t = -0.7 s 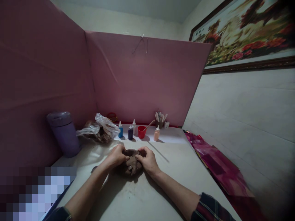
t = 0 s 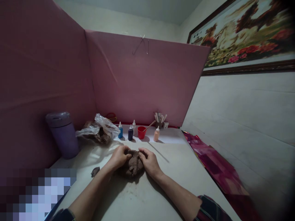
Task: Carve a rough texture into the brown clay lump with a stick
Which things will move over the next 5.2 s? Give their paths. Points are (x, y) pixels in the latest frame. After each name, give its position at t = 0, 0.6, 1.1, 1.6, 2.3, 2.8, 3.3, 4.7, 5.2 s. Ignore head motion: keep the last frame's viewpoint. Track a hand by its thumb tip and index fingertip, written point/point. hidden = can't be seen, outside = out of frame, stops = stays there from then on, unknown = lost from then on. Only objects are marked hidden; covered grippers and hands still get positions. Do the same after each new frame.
small clay piece: (95, 172) (95, 172) (95, 172) (111, 164) (132, 153) hidden hidden hidden hidden
brown clay block: (98, 135) (98, 135) (98, 135) (98, 135) (98, 135) (98, 135) (98, 135) (98, 135) (104, 132)
left hand: (130, 156)/(132, 155) (129, 150)/(129, 152) (105, 166)/(103, 161) (100, 168)/(104, 164) (132, 153)/(129, 153) (130, 157)/(128, 155) (129, 156)/(127, 155) (108, 140)/(93, 126) unknown

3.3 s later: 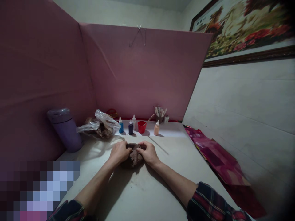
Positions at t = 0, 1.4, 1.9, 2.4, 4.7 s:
clear plastic bag: (100, 123) (102, 127) (104, 124) (106, 122) (93, 118)
brown clay block: (97, 131) (97, 131) (102, 126) (107, 123) (104, 122)
left hand: (130, 149)/(128, 148) (109, 134)/(94, 122) unknown

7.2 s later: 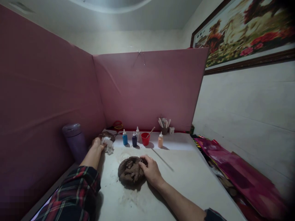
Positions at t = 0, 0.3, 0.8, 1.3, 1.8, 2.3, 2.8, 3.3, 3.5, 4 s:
clear plastic bag: (107, 144) (108, 145) (110, 142) (112, 140) hidden hidden hidden hidden hidden hidden
left hand: (108, 132)/(106, 131) (105, 138)/(104, 134) (111, 139)/(110, 138) (111, 135)/(111, 137) (109, 136)/(109, 138) (110, 138)/(112, 135) (111, 137)/(112, 137) (107, 132)/(109, 129) (109, 128)/(111, 127) (110, 138)/(109, 136)

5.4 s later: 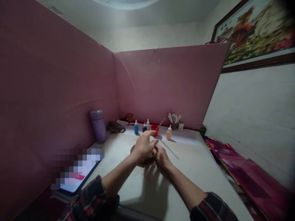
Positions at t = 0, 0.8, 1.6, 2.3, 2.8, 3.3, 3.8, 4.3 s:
brown clay lump: (144, 161) (143, 154) (145, 155) stops
red plastic cup: (155, 130) (155, 130) (155, 130) (155, 130) (155, 130) (154, 130) (152, 139) (151, 137)
thin wooden stick: (160, 124) (160, 124) (160, 124) (162, 123) (163, 124) (161, 124) (162, 131) (161, 132)
left hand: (157, 141)/(156, 134) (142, 139)/(139, 147) (143, 145)/(142, 148) stops
right hand: (151, 147)/(148, 146) (151, 148)/(148, 145) (157, 133)/(158, 131) (158, 121)/(158, 125) (157, 127)/(157, 127) (156, 130)/(154, 129) (156, 139)/(153, 139) (155, 134)/(154, 136)

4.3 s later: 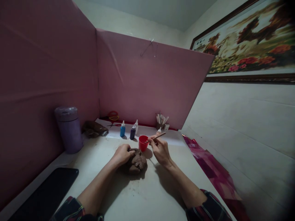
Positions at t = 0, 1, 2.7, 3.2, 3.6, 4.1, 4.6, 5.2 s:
thin wooden stick: (156, 137) (155, 143) (157, 146) (156, 146) (156, 146) (167, 137) (166, 136) (161, 141)
left hand: (133, 151)/(131, 153) (134, 147)/(129, 155) (131, 156)/(128, 158) (130, 156)/(127, 158) (126, 163)/(128, 159) stops
right hand: (150, 139)/(148, 141) (154, 142)/(152, 148) (155, 144)/(152, 149) (154, 146)/(151, 151) (153, 146)/(150, 151) (164, 135)/(160, 137) (165, 133)/(161, 136) (156, 141)/(153, 146)

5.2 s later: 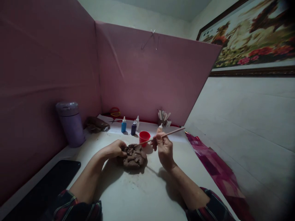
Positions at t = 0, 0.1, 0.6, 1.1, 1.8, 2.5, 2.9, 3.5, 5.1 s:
thin wooden stick: (160, 137) (153, 139) (154, 139) (167, 133) (162, 137) (161, 137) (165, 134) (166, 135) (158, 135)
left hand: (126, 156)/(127, 155) (126, 156)/(127, 155) (126, 156)/(127, 154) (126, 155)/(127, 154) (127, 156)/(127, 154) (126, 155)/(127, 154) (126, 155)/(127, 154) (133, 144)/(132, 148) (133, 149)/(134, 148)
right hand: (155, 136)/(152, 141) (152, 137)/(150, 143) (152, 137)/(150, 142) (161, 133)/(158, 136) (156, 137)/(152, 141) (154, 138)/(150, 142) (159, 134)/(155, 138) (160, 135)/(156, 137) (152, 134)/(149, 138)

